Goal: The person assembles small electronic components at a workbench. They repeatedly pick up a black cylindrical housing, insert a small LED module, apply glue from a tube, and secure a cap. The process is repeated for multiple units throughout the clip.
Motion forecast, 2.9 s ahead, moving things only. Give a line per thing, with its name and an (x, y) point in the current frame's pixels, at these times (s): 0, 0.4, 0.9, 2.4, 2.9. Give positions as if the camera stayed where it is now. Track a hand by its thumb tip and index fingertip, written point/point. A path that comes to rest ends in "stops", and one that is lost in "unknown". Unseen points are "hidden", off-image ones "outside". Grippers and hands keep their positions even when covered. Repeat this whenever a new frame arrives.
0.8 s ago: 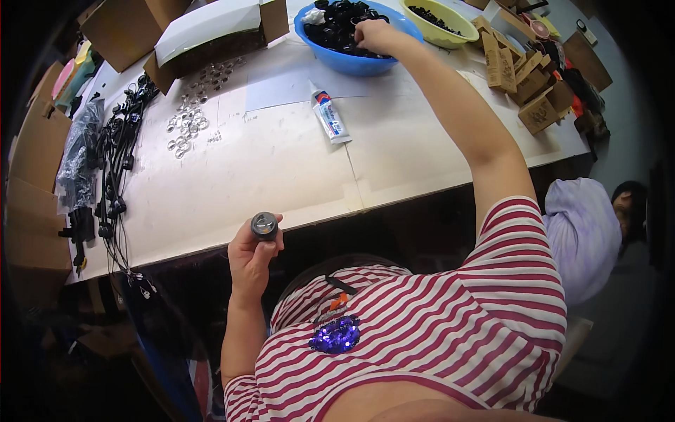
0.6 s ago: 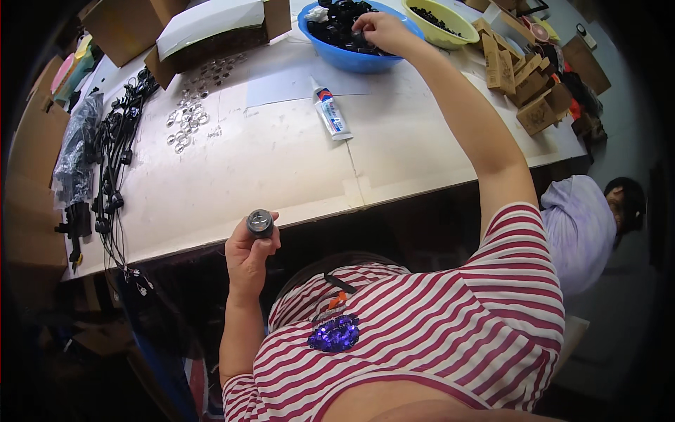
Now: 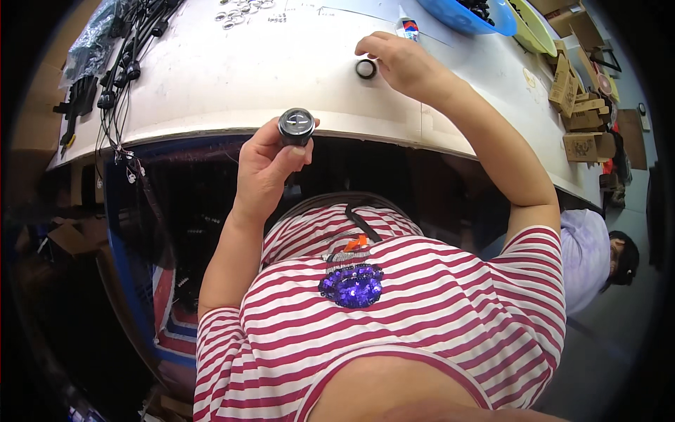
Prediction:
black cylindrical housing with lens: (296, 126) (296, 131) (308, 133) (320, 151) (337, 162)
black ring cap: (365, 69) (375, 90) (381, 88) (351, 147) (376, 164)
left hand: (303, 149)/(313, 122) (303, 153)/(312, 127) (312, 153)/(318, 130) (331, 157)/(335, 142) (345, 168)/(343, 154)
right hand: (381, 58)/(362, 52) (386, 80)/(368, 62) (388, 91)/(369, 70) (361, 163)/(346, 136) (376, 187)/(368, 165)

